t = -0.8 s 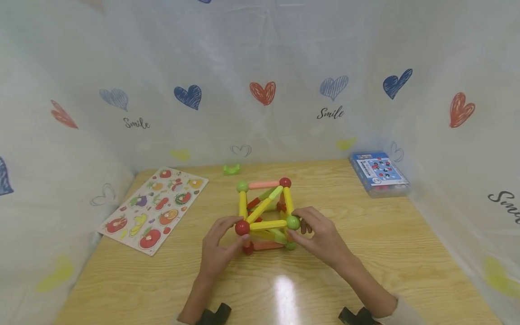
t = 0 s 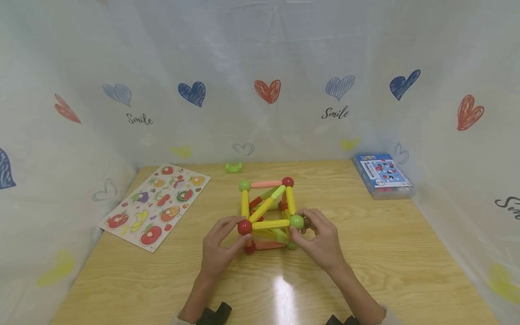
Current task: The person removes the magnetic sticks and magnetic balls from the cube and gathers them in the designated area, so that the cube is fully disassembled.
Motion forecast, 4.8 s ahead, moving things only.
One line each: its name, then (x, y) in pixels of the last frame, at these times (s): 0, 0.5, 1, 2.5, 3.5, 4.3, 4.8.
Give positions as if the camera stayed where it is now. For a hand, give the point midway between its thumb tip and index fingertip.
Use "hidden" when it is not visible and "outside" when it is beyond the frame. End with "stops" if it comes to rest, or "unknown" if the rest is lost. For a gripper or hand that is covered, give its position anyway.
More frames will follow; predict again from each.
magnetic stick-and-ball cube: (269, 215) (270, 214) (270, 215) (265, 214) (261, 212) (249, 214) (241, 213)
green magnetic ball: (297, 221) (298, 225) (299, 225) (321, 209) (290, 172) (282, 170) (279, 168)
left hand: (245, 231) (246, 232) (247, 233) (239, 229) (236, 228) (220, 228) (209, 227)
right hand: (292, 226) (292, 228) (294, 227) (317, 210) (287, 173) (280, 172) (277, 170)

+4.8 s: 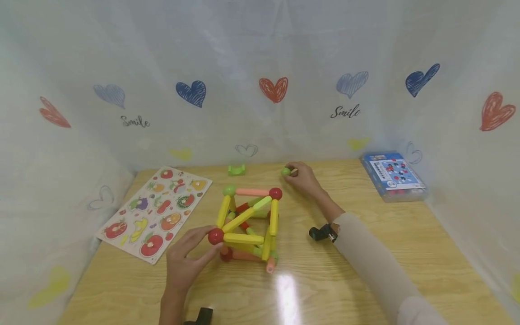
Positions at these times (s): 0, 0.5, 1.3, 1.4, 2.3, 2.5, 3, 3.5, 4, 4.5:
green magnetic ball: (286, 172) (271, 168) (269, 164) (268, 167) (269, 180) stops
pink magnetic stick: (271, 265) (271, 265) (271, 265) (271, 265) (271, 265) (271, 265) (290, 264) (296, 266) (312, 251) (351, 208)
left hand: (214, 241) (215, 241) (214, 241) (215, 241) (225, 241) stops
right hand: (283, 173) (269, 169) (268, 164) (272, 163) (292, 235) (281, 264) (291, 272) (302, 274) (316, 261) (354, 213)

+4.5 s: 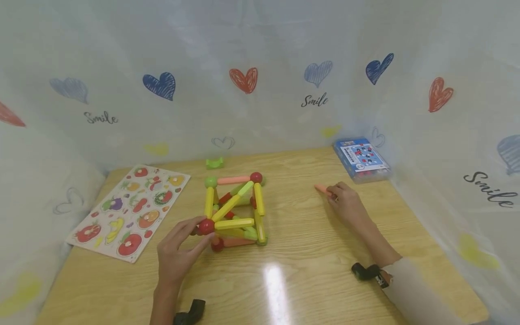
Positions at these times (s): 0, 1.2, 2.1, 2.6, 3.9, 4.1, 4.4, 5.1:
green magnetic ball: (241, 166) (241, 166) (307, 205) (281, 178) (250, 156) stops
pink magnetic stick: (323, 190) (346, 173) stops
right hand: (327, 196) (348, 181) (306, 209) (279, 181) (249, 158) stops

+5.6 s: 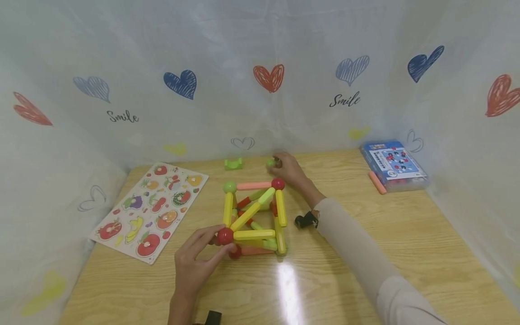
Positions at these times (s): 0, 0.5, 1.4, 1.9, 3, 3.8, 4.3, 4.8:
yellow magnetic stick: (281, 209) (281, 209) (281, 209) (281, 208) (340, 197) (372, 184) (373, 182) (378, 186)
yellow magnetic stick: (279, 237) (279, 237) (279, 237) (279, 237) (279, 237) (279, 237) (279, 237) (341, 234)
right hand: (268, 163) (270, 166) (283, 180) (280, 221) (340, 200) (374, 190) (368, 192) (346, 234)

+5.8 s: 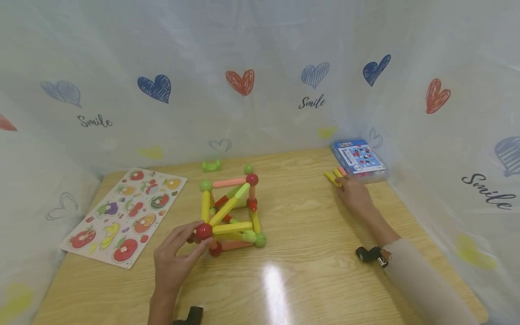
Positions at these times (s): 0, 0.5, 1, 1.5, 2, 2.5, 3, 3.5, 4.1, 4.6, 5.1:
yellow magnetic stick: (232, 227) (232, 227) (232, 227) (232, 227) (233, 227) (233, 235) (265, 225) (285, 210) (302, 197) (314, 191) (325, 180)
right hand: (338, 185) (341, 184) (308, 194) (280, 207) (251, 229) (240, 242) (271, 228) (290, 213) (305, 201) (317, 194) (329, 186)

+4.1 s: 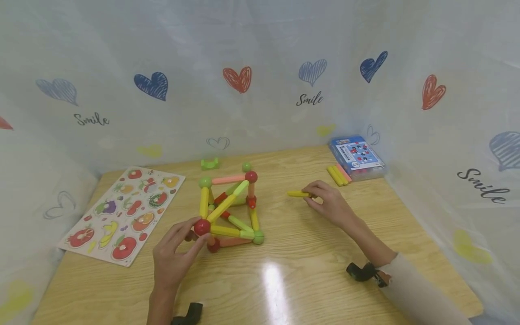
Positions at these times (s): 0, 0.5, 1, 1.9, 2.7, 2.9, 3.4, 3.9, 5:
yellow magnetic stick: (300, 194) (312, 188) (323, 177) (327, 174) stops
short red magnetic stick: (252, 203) (252, 203) (252, 203) (252, 203) (252, 203) (252, 203) (252, 203) (254, 203) (300, 204)
right hand: (303, 198) (315, 191) (327, 183) (323, 185) (293, 203) (285, 207) (260, 210) (251, 208) (303, 206)

